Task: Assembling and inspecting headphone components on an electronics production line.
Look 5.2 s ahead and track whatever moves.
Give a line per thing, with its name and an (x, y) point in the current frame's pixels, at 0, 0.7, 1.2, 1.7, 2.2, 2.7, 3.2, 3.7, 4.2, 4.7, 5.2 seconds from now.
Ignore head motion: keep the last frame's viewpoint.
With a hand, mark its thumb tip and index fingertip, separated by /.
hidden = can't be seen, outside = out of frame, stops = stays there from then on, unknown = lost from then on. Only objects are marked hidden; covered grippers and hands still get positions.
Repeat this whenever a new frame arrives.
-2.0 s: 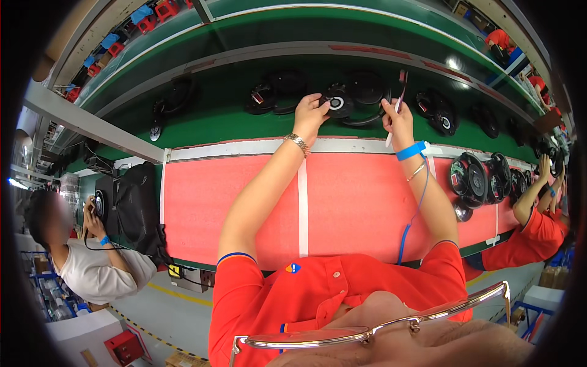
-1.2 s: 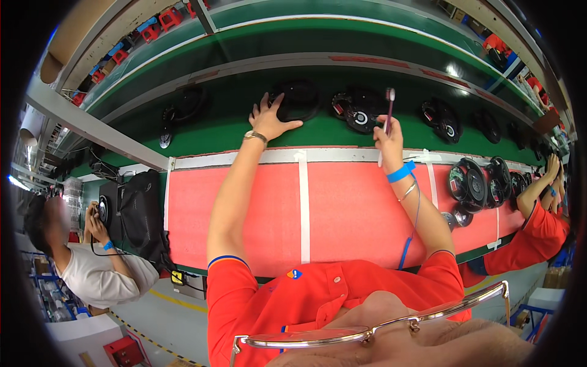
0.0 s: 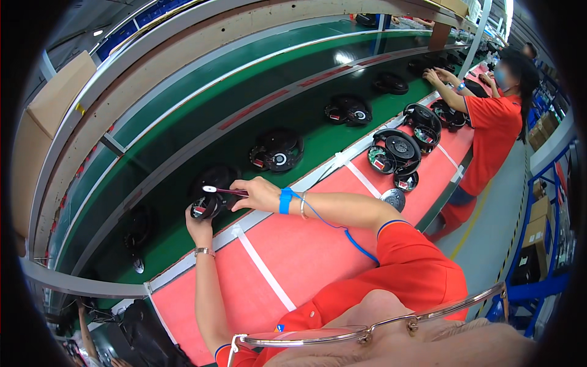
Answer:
pink and white toothbrush: (229, 192) (309, 230) (304, 257) (305, 263) (302, 250) (285, 204) (259, 189) (255, 166) (267, 175) stops
black headphones with open earcup: (214, 191) (268, 245) (273, 245) (273, 246) (277, 240) (280, 242) (243, 207) (233, 171) (242, 169) (255, 170) (255, 170)
black headphones with open earcup: (137, 232) (137, 232) (137, 232) (137, 232) (137, 232) (137, 232) (137, 232) (137, 232) (137, 232) (170, 200) (174, 200)
left hand: (212, 212)/(197, 203) (272, 290)/(269, 285) (308, 291)/(308, 282) (308, 292)/(307, 284) (307, 295)/(303, 285) (300, 296)/(300, 287) (227, 233)/(226, 225) (208, 206)/(204, 204) (237, 191)/(220, 181) (179, 221)/(159, 215) (166, 229)/(159, 222)
right hand: (236, 209)/(235, 188) (319, 235)/(303, 224) (319, 254)/(297, 254) (323, 252)/(297, 256) (324, 255)/(296, 255) (285, 214)/(282, 206) (268, 204)/(260, 191) (249, 182)/(253, 174) (259, 175)/(259, 172) (264, 174)/(263, 161) (263, 176)/(259, 169)

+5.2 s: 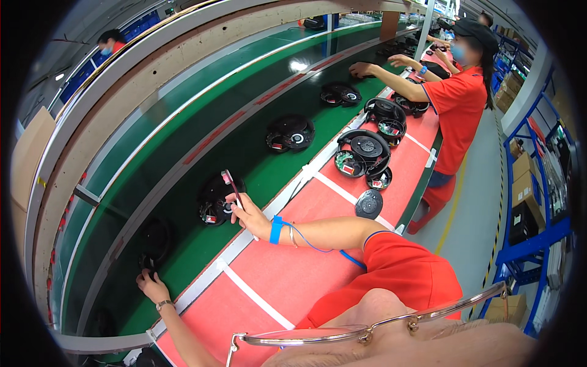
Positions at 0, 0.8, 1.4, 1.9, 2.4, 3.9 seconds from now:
pink and white toothbrush: (238, 200) (246, 231) (279, 222) (294, 284) (302, 288) (269, 193)
black headphones with open earcup: (153, 246) (210, 266) (250, 287) (266, 276) (265, 276) (213, 274)
left hand: (153, 274)/(145, 269) (206, 309)/(206, 305) (296, 315)/(285, 302) (310, 311)/(310, 299) (310, 310)/(308, 300) (261, 293)/(243, 281)
right hand: (233, 206)/(228, 200) (233, 239)/(232, 240) (289, 231)/(276, 220) (315, 276)/(285, 284) (321, 279)/(292, 288) (270, 212)/(259, 199)

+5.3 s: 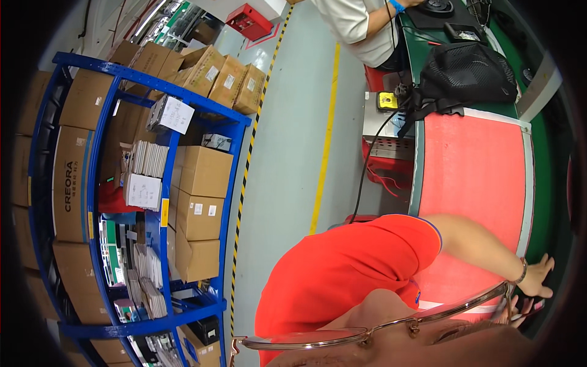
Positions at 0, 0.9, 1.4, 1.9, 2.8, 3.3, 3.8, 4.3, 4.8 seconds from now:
left hand: (540, 298)/(547, 264) (514, 314)/(527, 301) (515, 325)/(524, 317) (515, 324)/(519, 319) (435, 209)/(454, 196) (440, 203)/(457, 193) stops
right hand: (521, 302)/(532, 304) (518, 323)/(521, 324) (517, 320)/(525, 320) (519, 319)/(526, 321) (517, 310)/(525, 301) (527, 294)/(532, 282) (529, 300)/(530, 292) (530, 301)/(526, 297) (525, 295)/(528, 288)

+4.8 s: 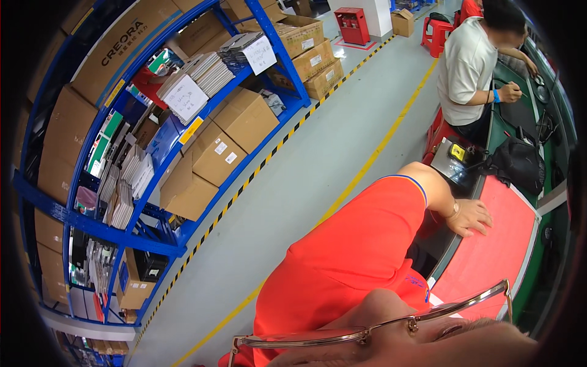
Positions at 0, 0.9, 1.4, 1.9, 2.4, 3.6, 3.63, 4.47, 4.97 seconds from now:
pink and white toothbrush: hidden (510, 323) (500, 330) (498, 332) (499, 342) stops
black headphones with open earcup: hidden (548, 274) (548, 274) (548, 274) (548, 274) (542, 290) (542, 291) (538, 298) (536, 302)
left hand: (469, 237)/(484, 235) (469, 235)/(483, 233) (505, 269)/(513, 257) (523, 284)/(534, 266) (521, 291)/(532, 273) (526, 290)/(538, 275) (526, 289)/(538, 276) (519, 288)/(533, 279) (521, 294)/(529, 283)
right hand: (501, 338)/(502, 336) (497, 329)/(493, 330) (493, 334)/(492, 334) (489, 336)/(487, 336) (491, 343)/(493, 341) stops

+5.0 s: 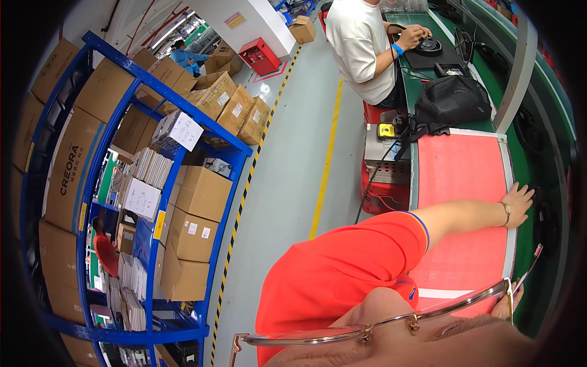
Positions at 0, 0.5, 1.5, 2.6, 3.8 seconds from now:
pink and white toothbrush: (526, 273) (526, 273) (521, 266) (533, 279) (475, 320)
black headphones with open earcup: (545, 222) (545, 229) (545, 240) (543, 260) hidden
left hand: (526, 218)/(530, 201) (524, 220)/(527, 202) (517, 213)/(521, 199) (530, 241)/(530, 230) (459, 320)/(465, 315)
right hand: (515, 284)/(517, 278) (516, 283)/(519, 277) (512, 274)/(516, 272) (522, 279)/(530, 277) (443, 337)/(453, 337)

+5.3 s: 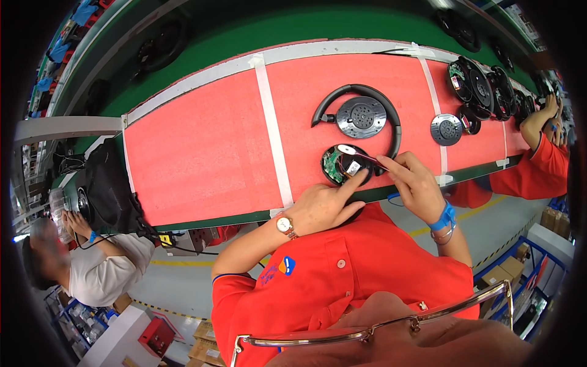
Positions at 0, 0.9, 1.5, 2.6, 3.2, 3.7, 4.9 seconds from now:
pink and white toothbrush: (371, 160) (376, 167) (379, 165) (392, 70) (374, 1) (367, 10) (259, 24)
black headphones with open earcup: (360, 131) (359, 135) (360, 134) (358, 123) outside outside hidden
black headphones with open earcup: (160, 48) (160, 48) (160, 48) (160, 48) (160, 48) (160, 48) (180, 49)
left hand: (360, 207)/(362, 174) (353, 206)/(355, 176) (354, 205)/(355, 176) (350, 199)/(355, 171) (284, 24)/(277, 22) (336, 4)/outside (238, 34)/(237, 28)
right hand: (394, 175)/(381, 157) (396, 192)/(379, 174) (403, 186)/(389, 167) (389, 98)/(382, 92) (344, 12)/(355, 8) (359, 7)/(364, 6) (268, 31)/(258, 22)

